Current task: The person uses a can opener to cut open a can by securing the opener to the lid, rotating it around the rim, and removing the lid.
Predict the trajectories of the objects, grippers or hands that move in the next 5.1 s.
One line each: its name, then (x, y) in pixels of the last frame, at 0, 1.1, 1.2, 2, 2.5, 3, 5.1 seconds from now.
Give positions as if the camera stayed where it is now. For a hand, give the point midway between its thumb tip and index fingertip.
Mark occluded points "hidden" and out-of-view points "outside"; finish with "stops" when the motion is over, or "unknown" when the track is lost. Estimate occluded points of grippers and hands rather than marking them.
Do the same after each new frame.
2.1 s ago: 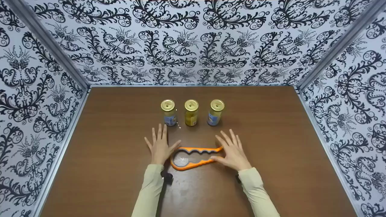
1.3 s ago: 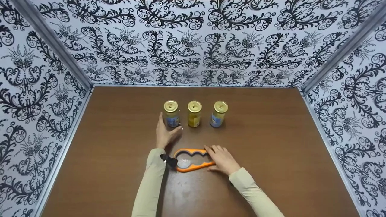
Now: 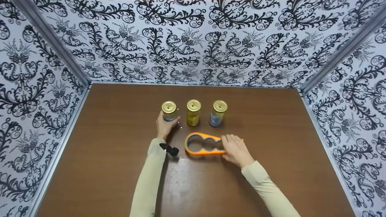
orange jar opener: (209, 145) (203, 125) (202, 124) (192, 127) (192, 129) (193, 129) (199, 141)
glass jar with blue label: (170, 116) (172, 124) (173, 125) (193, 135) (196, 137) (196, 137) hidden
gold lid with white underside: (169, 107) (171, 116) (172, 117) (192, 128) (196, 130) (196, 130) (202, 138)
left hand: (176, 114) (179, 126) (181, 127) (197, 137) stops
right hand: (224, 148) (222, 130) (221, 129) (212, 131) (211, 133) (210, 133) (215, 135)

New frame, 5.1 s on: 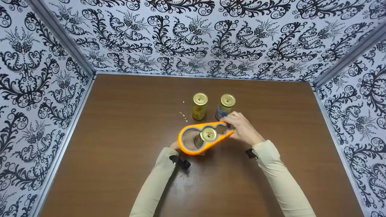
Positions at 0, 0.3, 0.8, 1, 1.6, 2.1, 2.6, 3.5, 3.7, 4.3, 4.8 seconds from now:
orange jar opener: (205, 136) (210, 128) (224, 120) (230, 121) (238, 121) (240, 124) (242, 126) (234, 125) (231, 125) (228, 123) (221, 122)
glass jar with blue label: hidden hidden (190, 130) (184, 125) (178, 110) (176, 106) stops
gold lid with white underside: (208, 134) (213, 127) (227, 121) (232, 122) (240, 123) (241, 125) (244, 128) (236, 127) (234, 126) (229, 124) (223, 124)
right hand: (222, 131) (228, 129) (243, 129) (248, 132) (254, 135) (256, 137) (259, 140) (252, 138) (250, 137) (245, 133) (240, 131)

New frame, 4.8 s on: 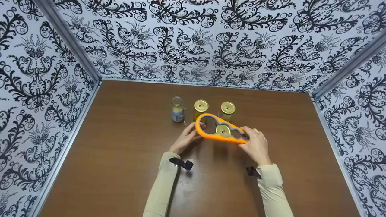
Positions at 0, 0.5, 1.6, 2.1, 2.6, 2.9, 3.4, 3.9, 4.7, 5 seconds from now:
orange jar opener: (221, 129) (218, 129) (215, 128) (216, 127) (223, 128) (226, 129) (227, 130) (229, 132) stops
gold lid with white underside: (223, 130) (220, 130) (216, 129) (215, 129) (209, 137) (205, 137) (196, 136) (185, 135) (176, 133) (177, 134)
left hand: (203, 129) (214, 128) (214, 126) (213, 126) (210, 131) (206, 135) (198, 137) (188, 137) (179, 136) (179, 136)
right hand: (239, 138) (236, 136) (231, 134) (233, 135) (240, 138) (243, 139) (245, 141) (245, 143) stops

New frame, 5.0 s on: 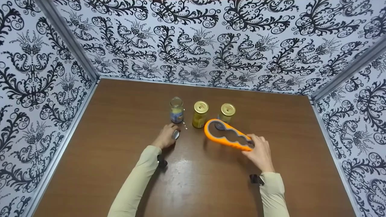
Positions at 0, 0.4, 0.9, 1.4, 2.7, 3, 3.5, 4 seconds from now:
orange jar opener: (228, 136) (227, 138) (227, 137) (229, 137) (231, 136) (233, 136) (235, 136) (237, 129)
gold lid with white underside: (201, 107) (201, 107) (201, 107) (201, 107) (201, 107) (202, 108) (201, 111) (203, 115)
left hand: (178, 137) (180, 135) (184, 132) (191, 128) (203, 118) (203, 119) (202, 122) (204, 126)
right hand: (246, 146) (245, 147) (245, 148) (246, 147) (248, 148) (249, 148) (252, 148) (253, 142)

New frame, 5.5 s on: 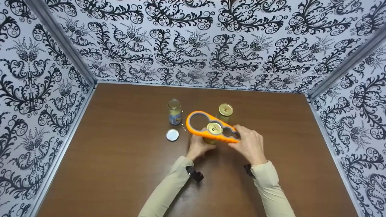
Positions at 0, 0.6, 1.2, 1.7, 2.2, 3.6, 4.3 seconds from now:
orange jar opener: (212, 128) (212, 131) (211, 133) (217, 128) (230, 129) (230, 135) (229, 135)
glass jar with yellow contents: (211, 137) (211, 140) (210, 142) (205, 136) (202, 128) (198, 112) (198, 114)
gold lid with white underside: (214, 128) (215, 131) (214, 133) (219, 130) (232, 130) (232, 136) (231, 136)
left hand: (214, 142) (215, 143) (214, 144) (210, 142) (206, 134) (200, 117) (195, 126)
right hand: (232, 138) (232, 137) (230, 136) (236, 135) (247, 141) (246, 147) (246, 146)

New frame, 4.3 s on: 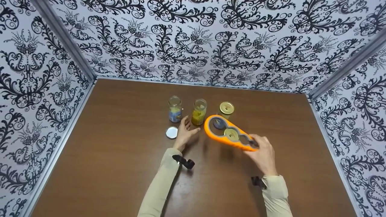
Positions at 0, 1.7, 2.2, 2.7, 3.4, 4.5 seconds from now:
orange jar opener: (230, 133) (216, 135) (215, 135) (215, 136) (223, 135) (235, 135)
gold lid with white underside: (232, 134) (218, 136) (217, 137) (217, 138) (211, 137) (197, 133)
right hand: (247, 145) (234, 144) (232, 144) (232, 144) (240, 145) (251, 148)

